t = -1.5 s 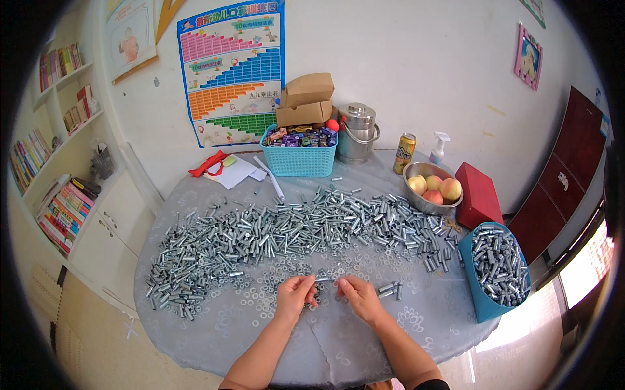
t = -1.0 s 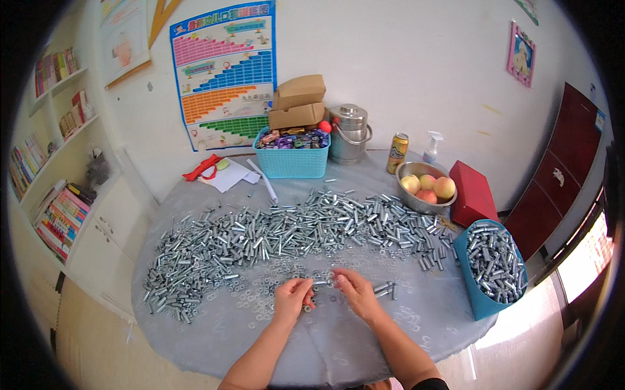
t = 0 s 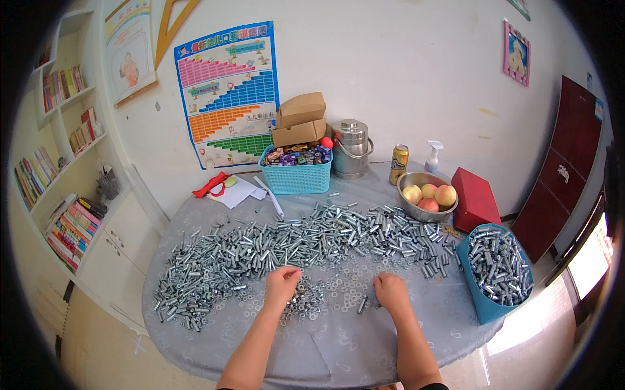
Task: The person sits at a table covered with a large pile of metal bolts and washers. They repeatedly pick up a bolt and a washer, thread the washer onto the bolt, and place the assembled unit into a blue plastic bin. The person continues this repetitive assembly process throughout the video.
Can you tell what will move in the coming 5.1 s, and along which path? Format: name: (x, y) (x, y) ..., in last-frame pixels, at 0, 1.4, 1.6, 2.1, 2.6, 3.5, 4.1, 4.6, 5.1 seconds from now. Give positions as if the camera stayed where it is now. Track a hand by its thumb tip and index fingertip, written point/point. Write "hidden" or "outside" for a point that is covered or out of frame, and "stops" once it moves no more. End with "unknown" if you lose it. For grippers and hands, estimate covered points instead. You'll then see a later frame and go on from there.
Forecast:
metal bolt: hidden (326, 296) (326, 298) (318, 293) (322, 295) (325, 299) (328, 299) (324, 298) (303, 295)
left hand: (300, 273)/(297, 271) (323, 299)/(324, 300) (324, 301)/(325, 301) (315, 296)/(318, 292) (316, 298)/(319, 294) (319, 300)/(323, 299) (318, 301)/(324, 301) (312, 298)/(318, 298) (297, 288)/(302, 289)
right hand: (377, 278)/(380, 282) (358, 279)/(356, 271) (351, 286)/(350, 278) (341, 298)/(340, 290) (340, 301)/(341, 297) (338, 296)/(341, 290) (338, 296)/(340, 289) (333, 297)/(331, 292) (321, 313)/(325, 306)

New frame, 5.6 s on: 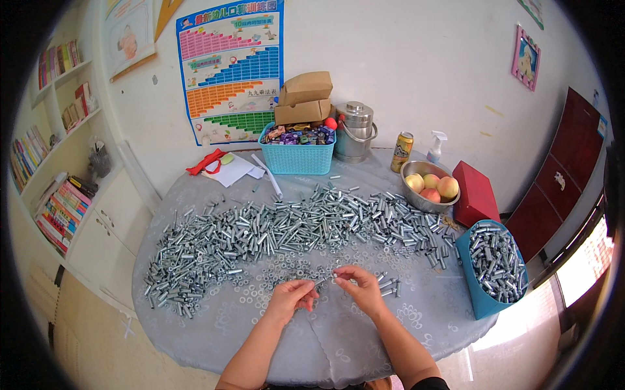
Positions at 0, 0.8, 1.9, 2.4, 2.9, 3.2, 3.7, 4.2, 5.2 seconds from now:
metal bolt: (320, 282) (319, 283) (345, 291) (375, 273) stops
metal bolt: hidden hidden hidden hidden hidden hidden (274, 243) (299, 280) (306, 283)
metal sleeve: hidden hidden hidden hidden (423, 257) (396, 250) (375, 254) (333, 281) hidden
left hand: (309, 285)/(315, 287) (312, 284)/(317, 286) (335, 299)/(335, 290) (313, 276)/(315, 272) (273, 250)/(272, 245) (276, 251)/(280, 251) (275, 245)/(273, 241) (307, 278)/(307, 278) (306, 281)/(311, 280)
right hand: (336, 281)/(336, 272) (342, 277)/(335, 284) (347, 273)/(346, 271) (407, 258)/(410, 255) (423, 263)/(428, 255) (399, 257)/(403, 247) (378, 259)/(377, 247) (339, 285)/(335, 275) (329, 294)/(329, 289)

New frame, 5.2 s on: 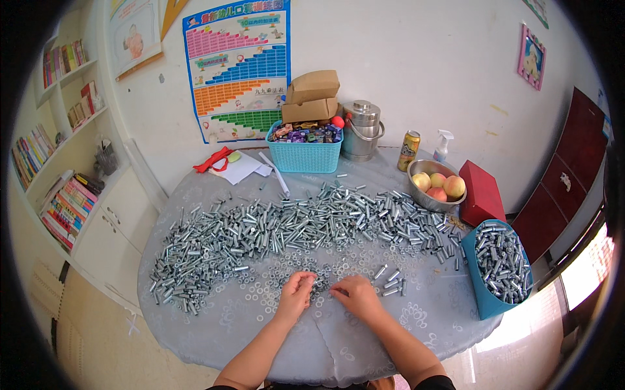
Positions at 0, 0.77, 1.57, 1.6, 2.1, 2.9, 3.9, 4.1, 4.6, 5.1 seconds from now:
metal bolt: (311, 281) (318, 283) (320, 285) (320, 285) (317, 291) (325, 281) (313, 276) (318, 278) (321, 283) (322, 283)
metal washer: hidden hidden (330, 297) (330, 296) (328, 288) (332, 281) hidden hidden hidden hidden
right hand: (335, 292)/(335, 287) (336, 300)/(335, 294) (333, 300)/(334, 294) (333, 299)/(334, 292) (333, 290)/(332, 285) (334, 286)/(332, 279) (332, 289)/(331, 282) (335, 284)/(335, 277) stops

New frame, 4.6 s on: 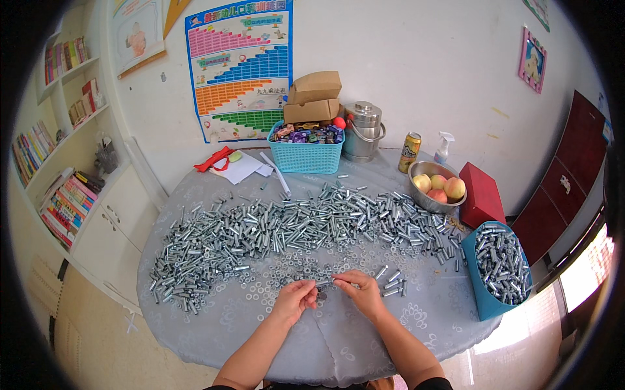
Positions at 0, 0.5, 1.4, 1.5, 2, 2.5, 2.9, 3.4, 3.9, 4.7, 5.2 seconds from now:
metal bolt: (322, 283) (324, 283) (329, 288) (330, 288) (328, 288) (321, 283) (320, 282) (329, 285) (364, 285) (377, 290) (377, 290)
left hand: (312, 281)/(315, 287) (312, 281)/(314, 289) (318, 285)/(321, 290) (319, 285)/(322, 290) (318, 285)/(322, 288) (310, 280)/(314, 286) (310, 280)/(314, 286) (318, 285)/(321, 286) (330, 290)/(326, 280) (274, 243)/(267, 235) (309, 256)/(307, 250)
right hand: (337, 284)/(335, 275) (338, 286)/(334, 277) (338, 286)/(340, 289) (340, 285)/(341, 291) (337, 290)/(342, 287) (342, 283)/(336, 291) (343, 281)/(335, 282) (339, 283)/(336, 281) (366, 272)/(369, 275) (377, 272)/(379, 270) (354, 275)/(353, 270)

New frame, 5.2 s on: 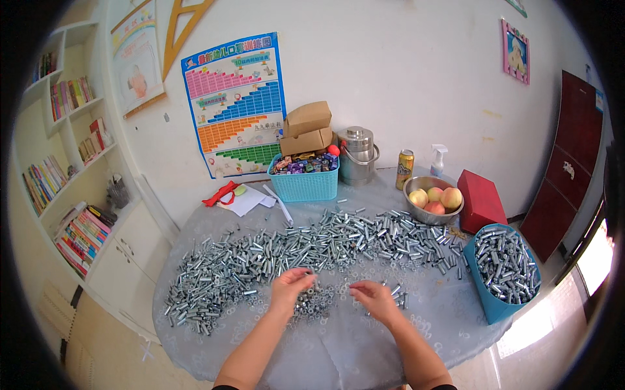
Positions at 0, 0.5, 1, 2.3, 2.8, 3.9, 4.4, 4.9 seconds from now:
metal bolt: (311, 274) (334, 296) (326, 305) (309, 293) (324, 297) (313, 285) (320, 290) (333, 300)
metal nut: hidden hidden hidden hidden hidden hidden (333, 314) (340, 293)
left hand: (310, 278)/(308, 272) (331, 299)/(328, 292) (333, 306)/(331, 297) (317, 293)/(310, 280) (313, 292)/(315, 290) (304, 288)/(306, 286) (309, 291)/(312, 289) (320, 298)/(323, 297)
right hand: (353, 292)/(352, 288) (344, 301)/(343, 294) (341, 303)/(339, 293) (334, 307)/(336, 303) (335, 305)/(336, 300) (335, 317)/(336, 312) (336, 317)/(334, 308) (341, 298)/(346, 282)

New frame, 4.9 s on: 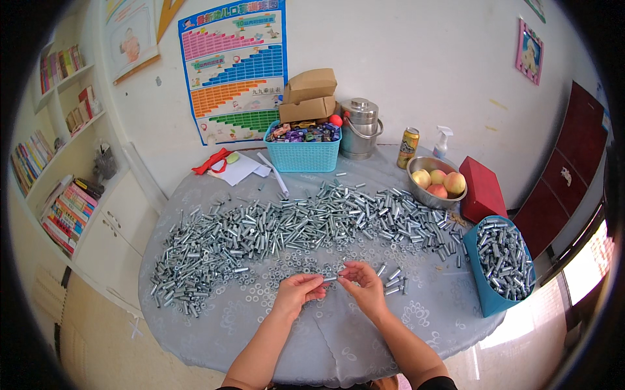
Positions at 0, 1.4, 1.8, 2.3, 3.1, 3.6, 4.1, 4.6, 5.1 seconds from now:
metal bolt: (328, 280) (330, 280) (331, 278) (329, 275) (367, 289) stops
metal bolt: hidden hidden hidden hidden hidden hidden hidden (288, 238) (312, 262)
metal sleeve: hidden hidden hidden hidden hidden hidden hidden (412, 253) (375, 251)
left hand: (318, 279)/(320, 277) (319, 279)/(322, 277) (320, 278)/(324, 277) (317, 276)/(320, 274) (321, 277)/(324, 274) (289, 257)/(292, 256) (292, 242)/(290, 236) (290, 240)/(286, 238) (316, 266)/(312, 254)
right hand: (340, 280)/(346, 263) (343, 281)/(346, 280) (351, 273)/(346, 280) (347, 281)/(343, 270) (395, 265)/(396, 263) (416, 258)/(421, 248) (415, 256)/(422, 245) (410, 256)/(413, 253) (376, 260)/(376, 245)

